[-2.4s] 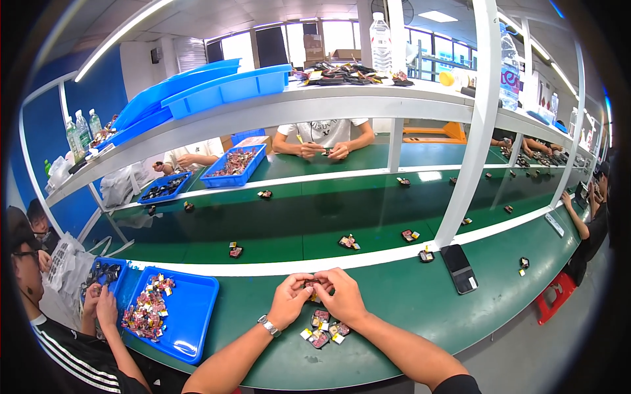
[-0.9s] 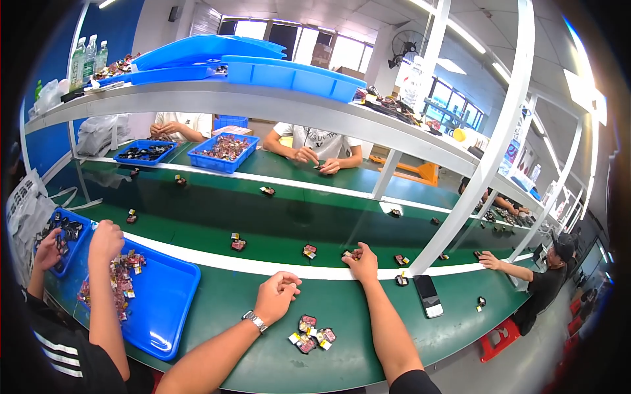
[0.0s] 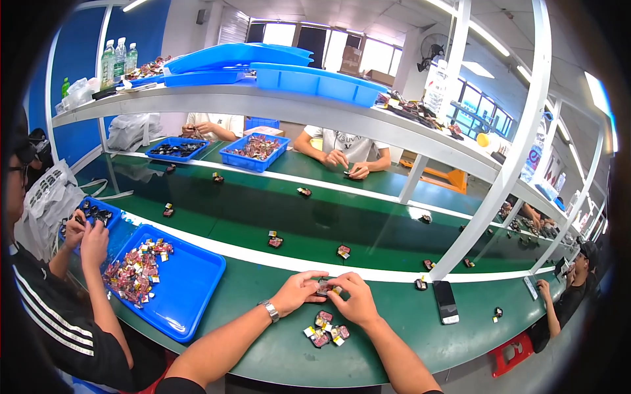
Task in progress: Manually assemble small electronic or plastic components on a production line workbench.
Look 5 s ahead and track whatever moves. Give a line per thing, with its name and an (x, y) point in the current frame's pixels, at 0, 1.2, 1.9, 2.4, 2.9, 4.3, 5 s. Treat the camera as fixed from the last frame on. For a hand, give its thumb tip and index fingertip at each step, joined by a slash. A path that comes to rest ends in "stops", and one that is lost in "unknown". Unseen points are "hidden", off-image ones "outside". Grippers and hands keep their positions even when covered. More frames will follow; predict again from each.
left hand: (318, 286)/(327, 275) (309, 294)/(316, 280) stops
right hand: (331, 293)/(332, 282) (319, 294)/(320, 291) (320, 294)/(319, 288) (320, 295)/(319, 288) (316, 296)/(314, 288) (322, 290)/(324, 284) (320, 290)/(322, 284)

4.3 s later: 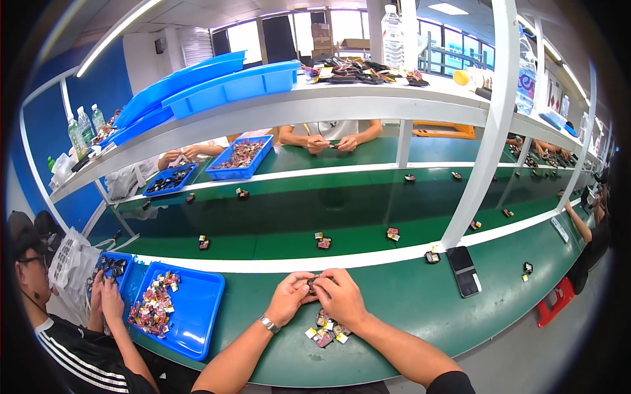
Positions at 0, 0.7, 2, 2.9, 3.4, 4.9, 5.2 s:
small black and pink component: (313, 286) (309, 289) (349, 284) (335, 283) (355, 267) (423, 231) (423, 231)
left hand: (308, 285)/(312, 276) (310, 285)/(312, 277) outside outside outside outside outside
right hand: (319, 288)/(319, 282) (318, 288)/(317, 282) (354, 259)/(357, 253) (358, 261)/(361, 257) (369, 249)/(373, 246) (383, 247)/(384, 242) (386, 246)/(386, 241)

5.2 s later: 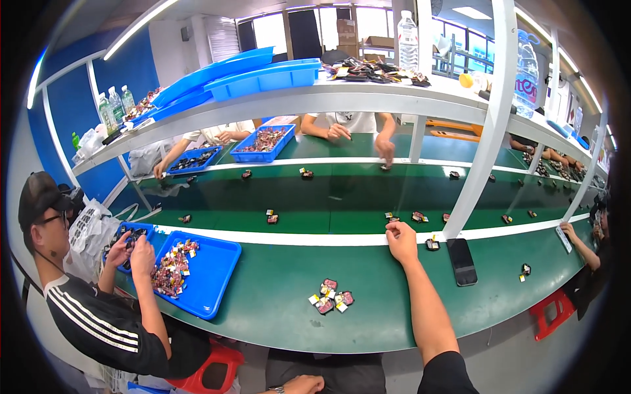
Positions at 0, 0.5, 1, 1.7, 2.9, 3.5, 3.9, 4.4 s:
small black and pink component: (392, 219) (394, 221) (377, 220) (320, 255) (319, 255) (314, 246) (315, 248) (316, 251)
left hand: (317, 388)/(318, 388) (329, 380)/(326, 380) (314, 246)/(318, 246) (317, 254)/(324, 244) (313, 253)/(321, 242) (312, 250)/(315, 238) (311, 253)/(315, 241) (312, 256)/(316, 243)
right hand: (389, 231)/(389, 227) (396, 228)/(406, 216) (374, 228)/(384, 213) (326, 257)/(324, 245) (332, 378)/(335, 372) (324, 251)/(319, 243) (323, 255)/(320, 247) (322, 258)/(320, 253)

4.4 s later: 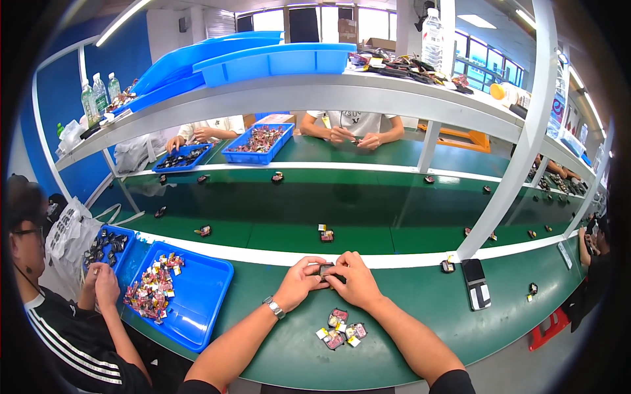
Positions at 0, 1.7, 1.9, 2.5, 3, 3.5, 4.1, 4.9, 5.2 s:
small black and pink component: (325, 273) (331, 272) (329, 270) (334, 269) (327, 272) (329, 266) (411, 238) (424, 241) (424, 241)
small black and pink component: (326, 234) (326, 234) (326, 234) (326, 234) (326, 234) (326, 234) (326, 234) (331, 285) (329, 280)
left hand: (319, 277)/(324, 262) (317, 274)/(322, 264) (316, 271)/(319, 262) (316, 272)/(319, 262) (318, 272)/(322, 263) (317, 273)/(320, 262) (324, 271)/(329, 263) (316, 262)/(328, 265) (322, 271)/(332, 265)
right hand: (331, 280)/(328, 274) (325, 279)/(322, 273) (324, 279)/(321, 271) (326, 276)/(325, 268) (326, 276)/(326, 269) (326, 276)/(325, 265) (406, 237)/(415, 228) (340, 290)/(336, 267) (336, 287)/(335, 271)

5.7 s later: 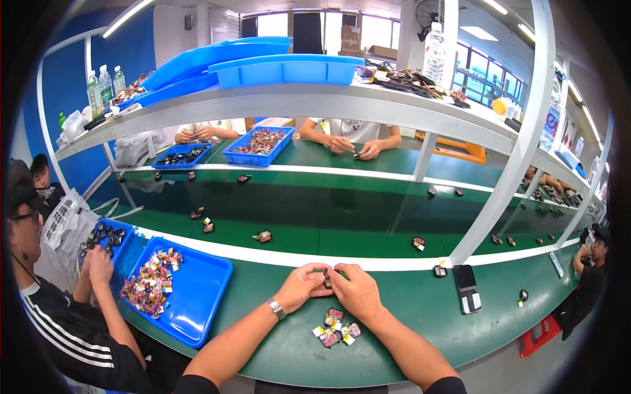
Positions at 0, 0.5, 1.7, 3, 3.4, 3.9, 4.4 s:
small black and pink component: (328, 279) (328, 276) (341, 281) (363, 275) (366, 271) (364, 271) (358, 271)

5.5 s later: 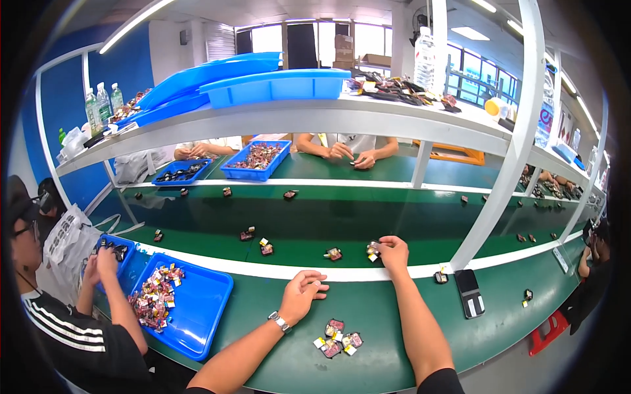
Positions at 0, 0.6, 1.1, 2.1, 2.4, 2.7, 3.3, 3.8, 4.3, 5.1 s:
small black and pink component: (374, 250) (390, 246) stops
small black and pink component: (333, 254) (322, 258) (309, 304) (313, 291) (317, 291) (331, 290) (344, 288) (343, 284) (359, 281) (343, 282)
right hand: (375, 245)/(381, 242) (341, 263)/(349, 246) (332, 298)/(324, 281) (329, 294)/(327, 290) (329, 293)/(328, 289) (327, 298)/(327, 295) (326, 296)/(324, 291) (324, 296)/(322, 289) (323, 295)/(321, 287) (326, 290)/(326, 285)

